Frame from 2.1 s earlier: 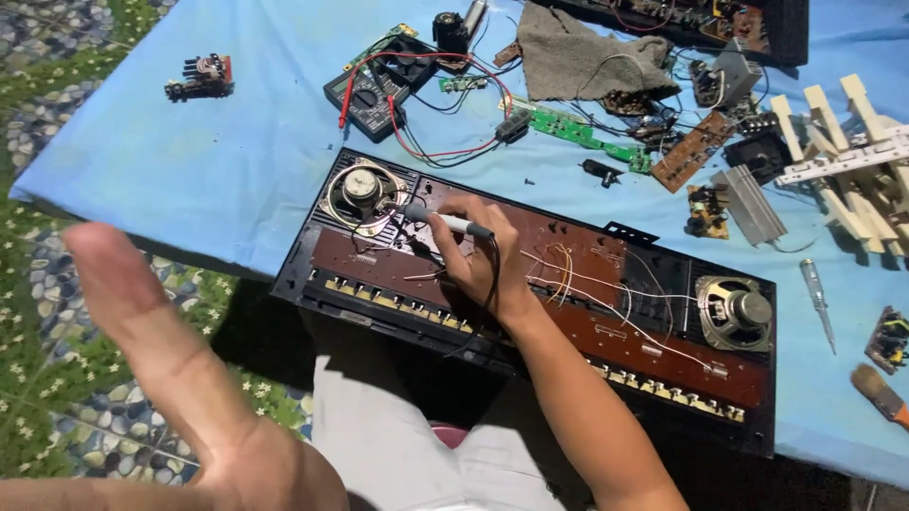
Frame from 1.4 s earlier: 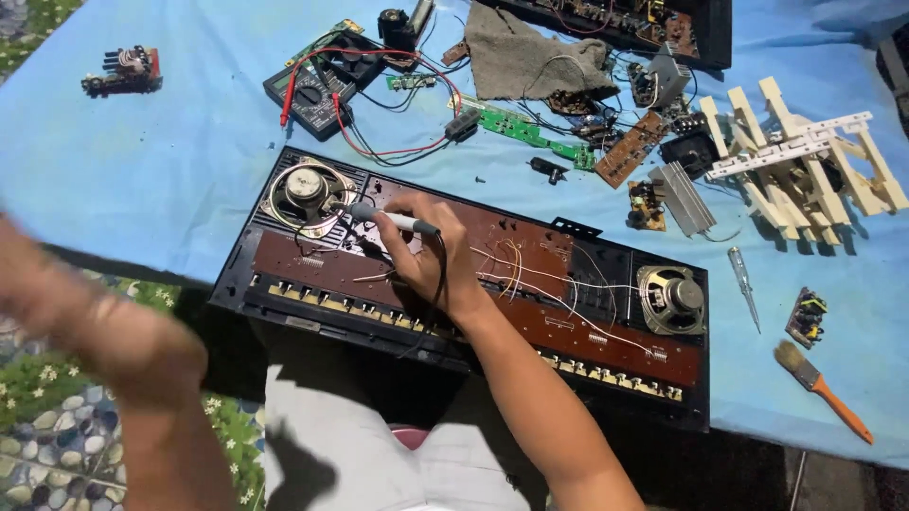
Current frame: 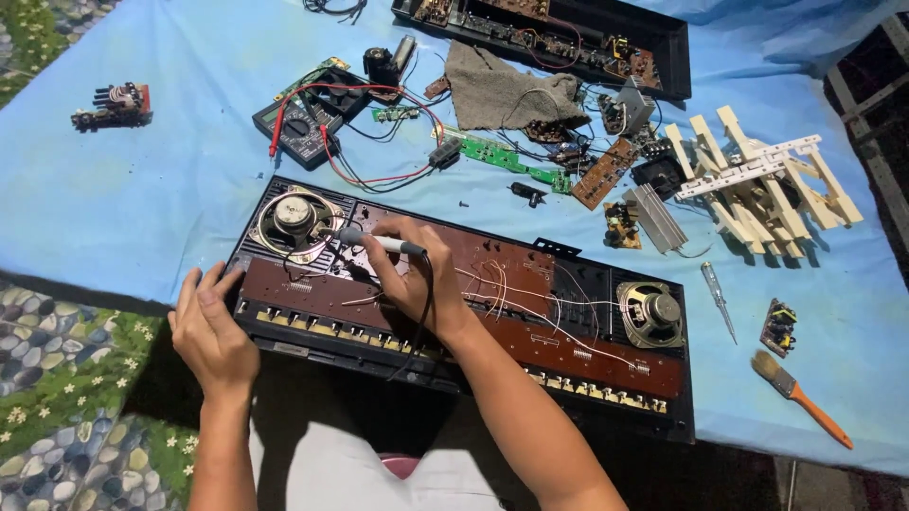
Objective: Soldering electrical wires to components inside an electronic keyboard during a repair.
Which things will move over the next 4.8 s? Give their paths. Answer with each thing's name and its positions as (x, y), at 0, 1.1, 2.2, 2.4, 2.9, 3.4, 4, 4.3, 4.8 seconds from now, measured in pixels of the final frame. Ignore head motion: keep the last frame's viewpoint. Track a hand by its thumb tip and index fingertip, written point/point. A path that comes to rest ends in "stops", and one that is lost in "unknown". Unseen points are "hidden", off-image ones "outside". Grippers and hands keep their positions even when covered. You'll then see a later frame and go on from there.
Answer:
left hand: (203, 290)/(242, 267) (184, 291)/(236, 276) stops

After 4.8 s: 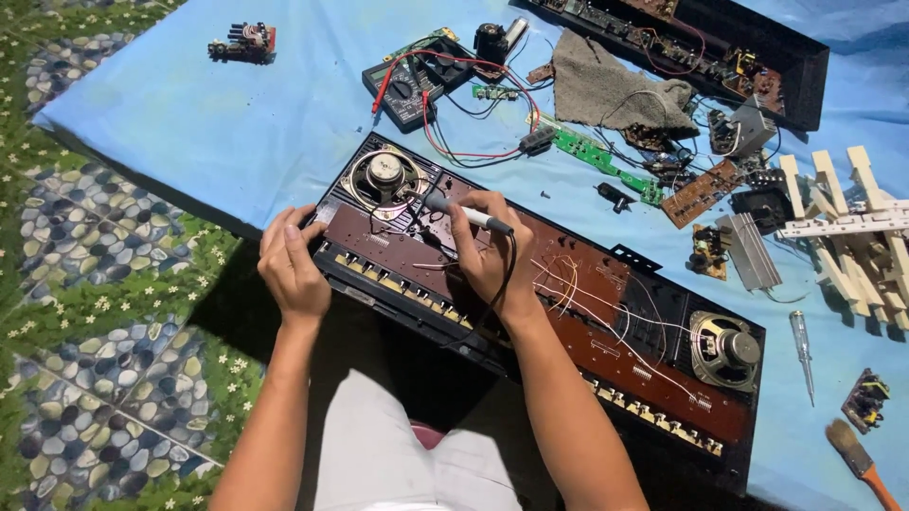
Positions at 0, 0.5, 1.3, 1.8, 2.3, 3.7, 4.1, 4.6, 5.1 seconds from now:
left hand: (289, 225)/(331, 223) (290, 225)/(330, 223) (291, 224)/(331, 221) (293, 224)/(327, 214) (244, 158)/outside (351, 245)/(338, 208) (339, 248)/(337, 210) (324, 253)/(336, 216) (313, 254)/(334, 221)

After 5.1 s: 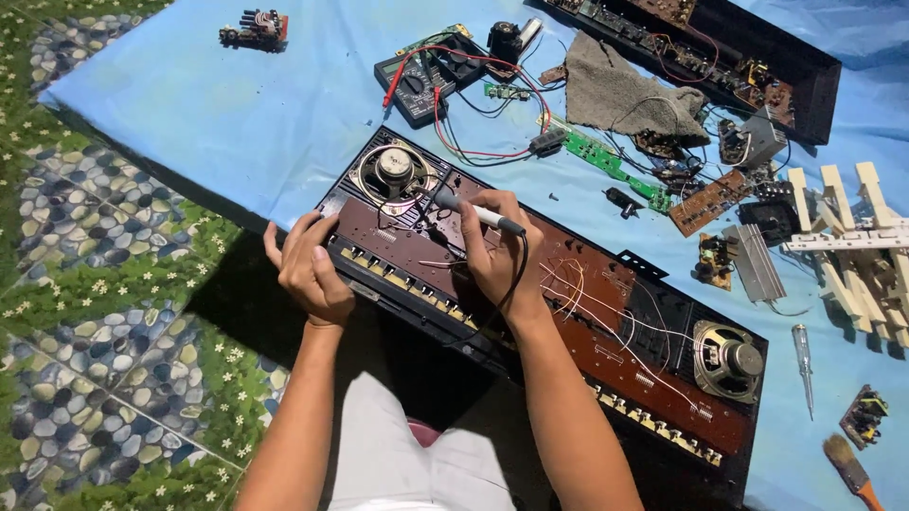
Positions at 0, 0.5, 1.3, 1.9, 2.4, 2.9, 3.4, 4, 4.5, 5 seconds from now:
grey and white soldering iron: (469, 209) (471, 210) (470, 212) (469, 212) (485, 247) outside (807, 461) (777, 459) stops
left hand: (320, 246)/(341, 213) (327, 231)/(339, 209) (323, 236)/(338, 212) (324, 238)/(338, 215) (331, 239)/(345, 216) (345, 253)/(356, 223) (345, 260)/(356, 234) stops
right hand: (457, 204)/(469, 204) (459, 204)/(469, 204) (460, 205)/(471, 206) (458, 204)/(469, 206) (485, 253)/(494, 245) outside (818, 464)/(825, 476) (785, 463)/(797, 477) (788, 467)/(800, 481) (794, 468)/(800, 478)

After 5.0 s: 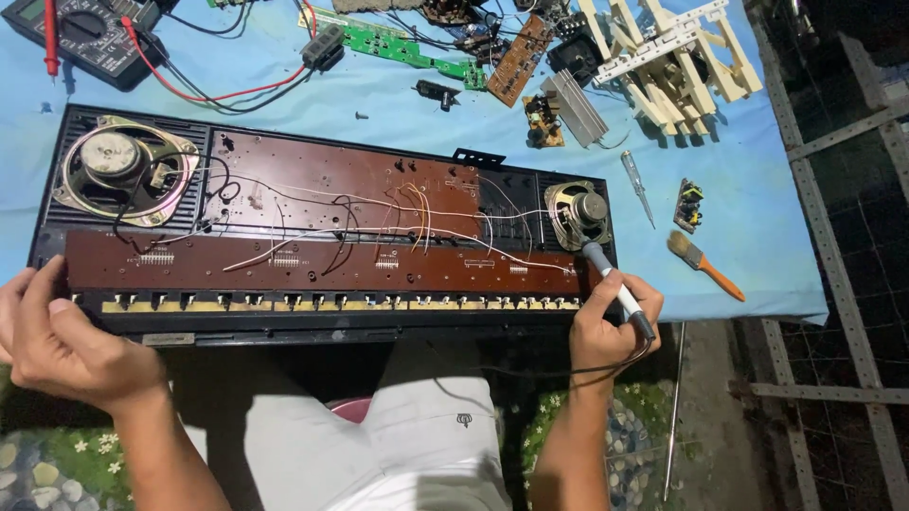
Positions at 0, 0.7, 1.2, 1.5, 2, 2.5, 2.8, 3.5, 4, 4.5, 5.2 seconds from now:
grey and white soldering iron: (606, 273) (607, 272) (593, 265) (595, 264) (597, 264) (594, 260) (592, 257) (589, 250) (593, 253) stops
left hand: (70, 305)/(63, 259) (73, 309)/(66, 265) (52, 320)/(53, 271) (50, 319)/(51, 270) (41, 315)/(36, 263) (34, 313)/(34, 261) (28, 312)/(28, 258) (35, 305)/(31, 254) (43, 299)/(30, 252) (42, 292)/(31, 244) (42, 288)/(35, 245)
right hand: (617, 274)/(622, 279) (616, 272)/(632, 281) (600, 261)/(603, 264) (601, 260)/(605, 263) (605, 263)/(604, 263) (603, 258)/(603, 260) (600, 256)/(601, 256) (596, 247)/(598, 250) stops

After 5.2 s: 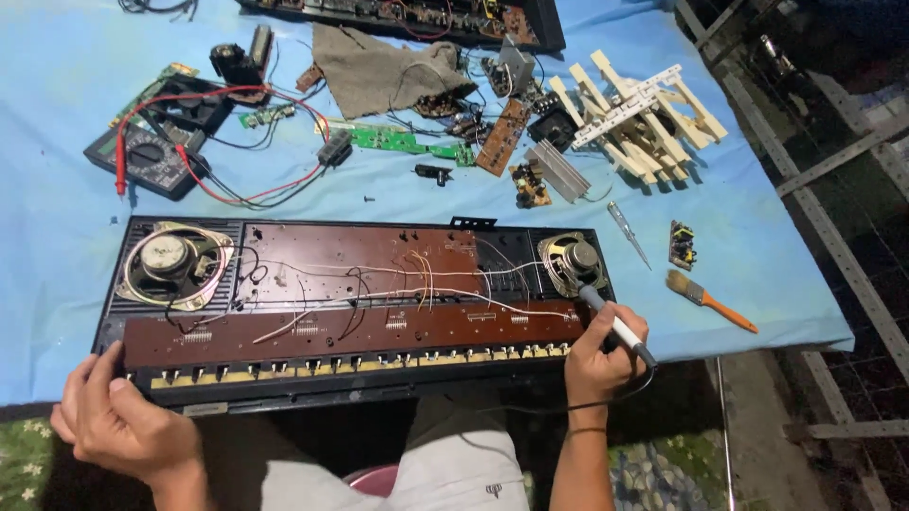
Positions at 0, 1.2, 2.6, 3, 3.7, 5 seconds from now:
grey and white soldering iron: (604, 311) (606, 316) (610, 319) (610, 321) (606, 318) (299, 299)
right hand: (609, 310)/(612, 307) (610, 314)/(612, 311) (614, 318)/(616, 314) (615, 318)/(617, 314) (608, 315)/(612, 313) (292, 301)/(294, 293)

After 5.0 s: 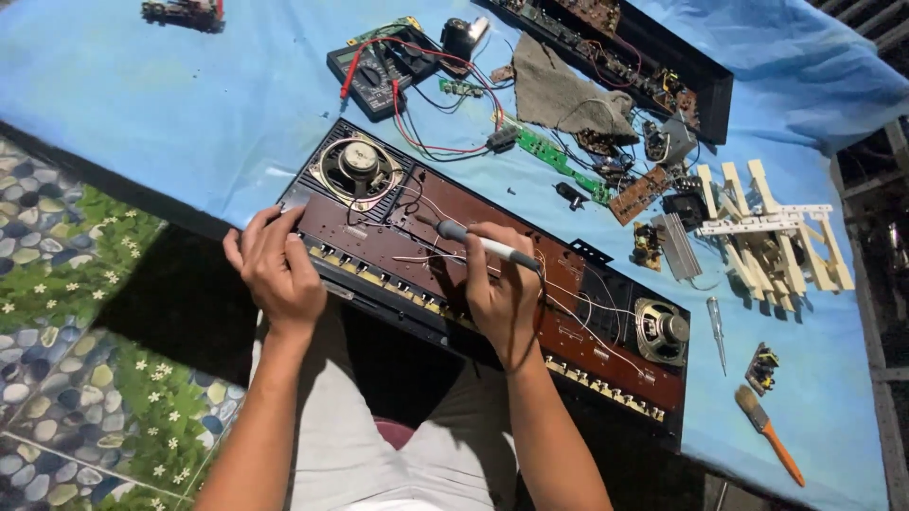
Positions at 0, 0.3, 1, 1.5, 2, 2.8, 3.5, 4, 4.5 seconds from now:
grey and white soldering iron: (473, 238) (466, 236) (460, 235) (456, 236) stops
right hand: (469, 237)/(470, 232) (459, 231)/(461, 226) (452, 229)/(454, 225) (449, 232)/(451, 226) (436, 234)/(446, 226) stops

